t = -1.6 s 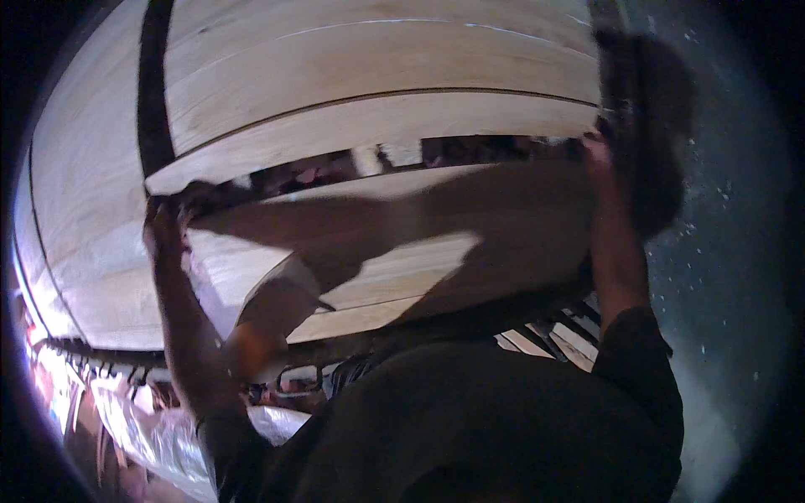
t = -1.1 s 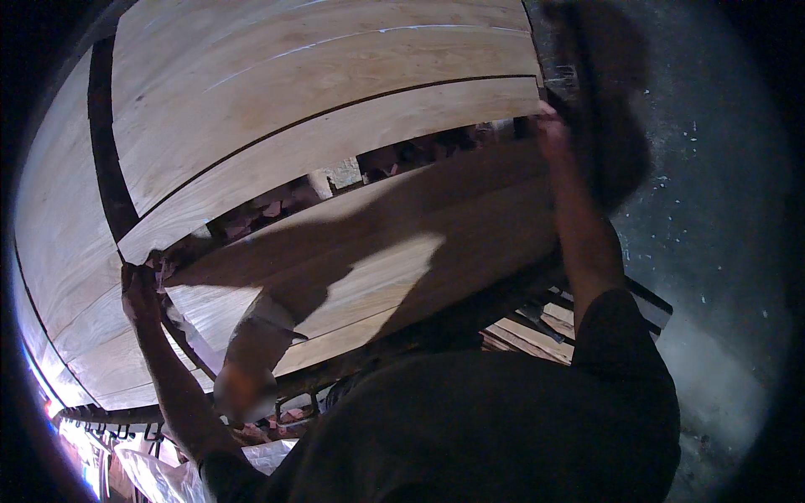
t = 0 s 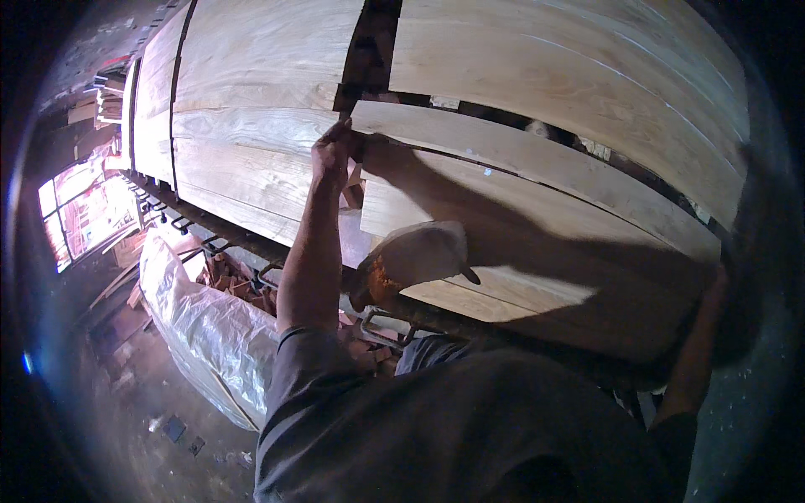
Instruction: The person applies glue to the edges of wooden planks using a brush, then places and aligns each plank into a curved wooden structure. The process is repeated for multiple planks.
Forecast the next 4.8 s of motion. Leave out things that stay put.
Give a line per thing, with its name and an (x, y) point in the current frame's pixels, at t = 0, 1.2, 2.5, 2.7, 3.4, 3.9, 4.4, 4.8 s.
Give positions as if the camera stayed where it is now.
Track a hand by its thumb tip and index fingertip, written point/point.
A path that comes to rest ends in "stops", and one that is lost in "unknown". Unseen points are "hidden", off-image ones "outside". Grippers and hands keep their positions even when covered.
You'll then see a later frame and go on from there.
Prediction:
narrow wooden plank: (547, 161) (550, 153) (552, 152) (546, 149) (553, 157) (552, 147) (561, 138) (561, 138)
left hand: (349, 130)/(350, 118) (357, 118)/(360, 104) (355, 134)/(362, 126) (347, 138)/(351, 121) (344, 110)/(329, 101) (334, 119)/(333, 111) (359, 251)/(355, 236) (384, 282)/(378, 266)
right hand: (717, 264)/(717, 257) (729, 259)/(726, 254) (714, 261)/(714, 247) (719, 259)/(718, 249) (729, 262)/(729, 254) (730, 244)/(740, 239) (496, 294)/(488, 263) (468, 277)/(461, 266)

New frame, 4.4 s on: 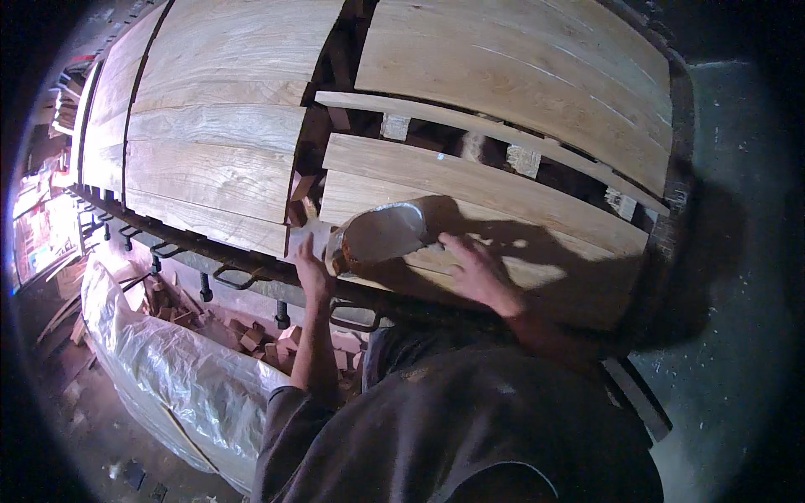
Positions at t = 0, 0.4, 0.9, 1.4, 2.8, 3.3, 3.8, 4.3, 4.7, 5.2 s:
glue brush: (434, 239) (434, 239) (416, 251) (439, 240) (339, 92) (399, 99) (496, 119) (564, 147) (606, 170) (573, 150)
left hand: (315, 248)/(310, 235) (343, 276)/(335, 262) (343, 275)/(329, 262) (324, 257)/(321, 248) (331, 265)/(327, 256) (328, 267)/(325, 256) (326, 267)/(322, 254) (321, 265)/(318, 267) stops
right hand: (458, 267)/(447, 237) (429, 254)/(421, 244) (422, 250)/(415, 241) (457, 234)/(455, 232) (351, 82)/(357, 80) (413, 93)/(415, 89) (515, 122)/(513, 118) (582, 157)/(579, 150) (617, 185)/(617, 175) (587, 168)/(589, 153)

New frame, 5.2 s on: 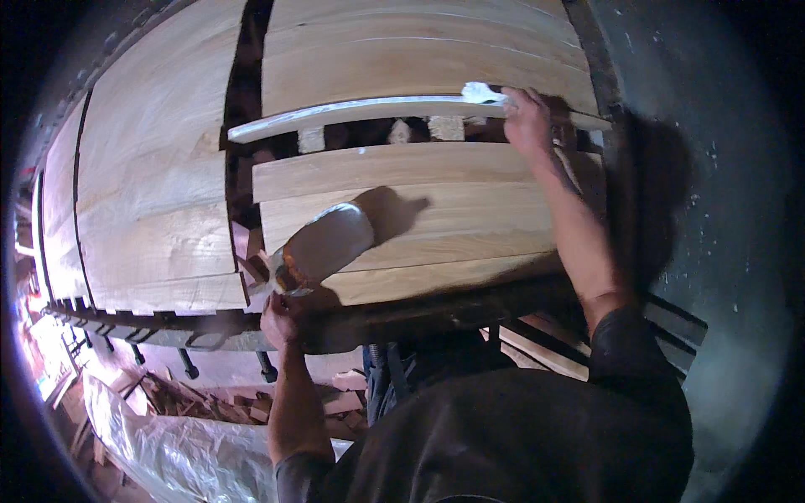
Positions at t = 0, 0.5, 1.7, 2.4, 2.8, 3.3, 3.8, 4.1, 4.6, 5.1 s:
glue brush: (491, 96) (291, 105) (528, 112) (377, 228) (400, 228) (538, 128) (569, 116) (592, 122) (616, 129) (586, 122)
left hand: (286, 298)/(283, 300) (297, 298)/(288, 289) (288, 295)/(283, 291) (287, 297)/(281, 287) (289, 294)/(282, 287) (299, 309)/(283, 301) (281, 309)/(278, 309) (277, 316)/(266, 306) (268, 316)/(258, 308) (268, 318)/(262, 312)
right hand: (511, 106)/(506, 91) (307, 104)/(296, 94) (539, 125)/(540, 109) (383, 225)/(376, 224) (421, 215)/(414, 219) (557, 134)/(552, 135) (580, 115)/(579, 114) (603, 125)/(600, 120) (624, 136)/(627, 129) (597, 133)/(599, 123)

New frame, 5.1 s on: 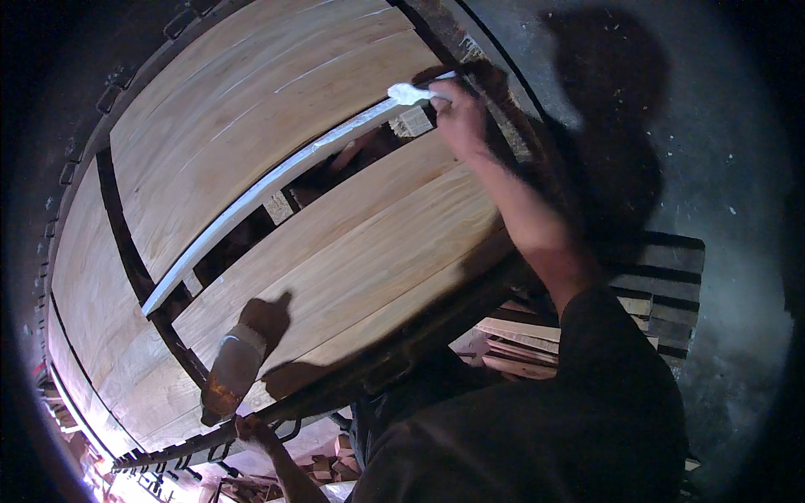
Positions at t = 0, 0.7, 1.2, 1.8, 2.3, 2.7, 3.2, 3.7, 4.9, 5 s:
glue brush: (420, 94) (304, 161) (441, 85) (356, 116) (226, 209) (256, 192) (212, 215) (145, 294) (202, 236) (207, 233)
right hand: (441, 98)/(436, 86) (329, 164)/(319, 155) (448, 93)/(445, 82) (374, 122)/(368, 111) (240, 217)/(232, 208) (272, 185)/(266, 175) (218, 210)/(212, 204) (147, 290)/(143, 283) (213, 239)/(209, 231) (221, 236)/(217, 228)

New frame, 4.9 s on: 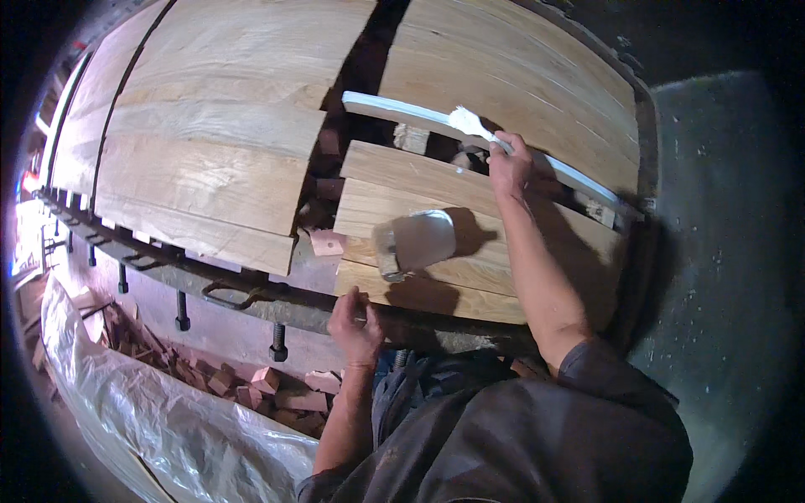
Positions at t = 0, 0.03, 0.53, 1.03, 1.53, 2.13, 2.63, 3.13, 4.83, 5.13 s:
narrow wooden plank: (491, 141) (491, 141) (491, 141) (491, 141) (491, 141) (491, 141) (491, 141) (491, 141) (495, 178) (491, 179)
glue brush: (481, 131) (485, 134) (596, 185) (416, 97) (359, 88) (466, 125) (575, 173) (602, 210) hidden hidden
left hand: (366, 303)/(359, 291) (364, 303)/(357, 292) (362, 303)/(354, 288) (368, 306)/(358, 290) (369, 306)/(362, 290) (365, 304)/(356, 291) (350, 300)/(338, 287) (350, 290)/(342, 281) (333, 105)/(334, 105) (328, 109)/(328, 105)
right hand: (489, 144)/(492, 137) (496, 149)/(498, 142) (599, 196)/(605, 190) (428, 105)/(426, 96) (377, 92)/(371, 82) (487, 137)/(479, 131) (585, 191)/(583, 184) (597, 218)/(599, 213) (620, 234)/(625, 231) (629, 229)/(630, 227)

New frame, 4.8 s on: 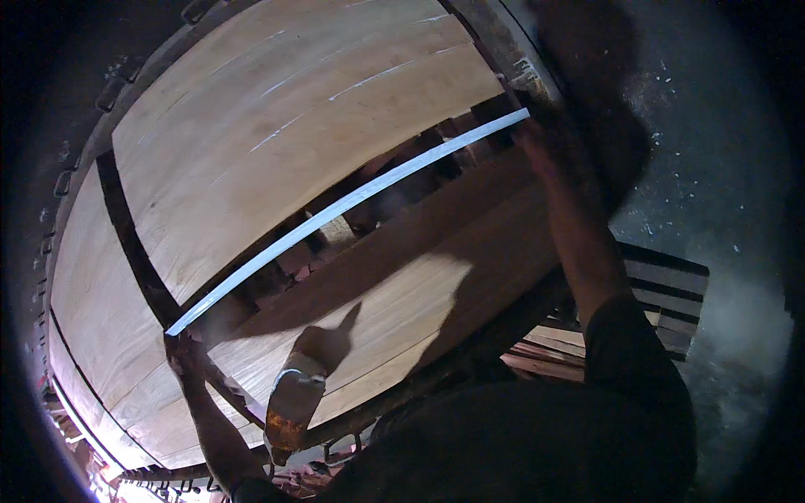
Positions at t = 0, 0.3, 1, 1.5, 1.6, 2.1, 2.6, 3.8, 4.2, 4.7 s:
narrow wooden plank: (365, 251) (365, 251) (365, 251) (365, 251) (365, 251) (365, 251) (357, 263) (357, 244) (361, 240) (349, 243)
left hand: (178, 337)/(179, 326) (180, 333)/(179, 326) (188, 337)/(189, 330) (194, 326)/(182, 318) (192, 327)/(180, 316) (252, 359)/(217, 324) (223, 369)/(207, 352) (202, 364)/(202, 351) (208, 370)/(211, 361) (199, 386)/(186, 375)
right hand: (512, 129)/(517, 117) (517, 119)/(518, 110) (502, 121)/(501, 106) (517, 122)/(513, 112) (519, 122)/(515, 112) (525, 142)/(521, 135) (522, 141)/(516, 142) (535, 153)/(530, 144) (531, 142)/(525, 128) (521, 127)/(520, 116)

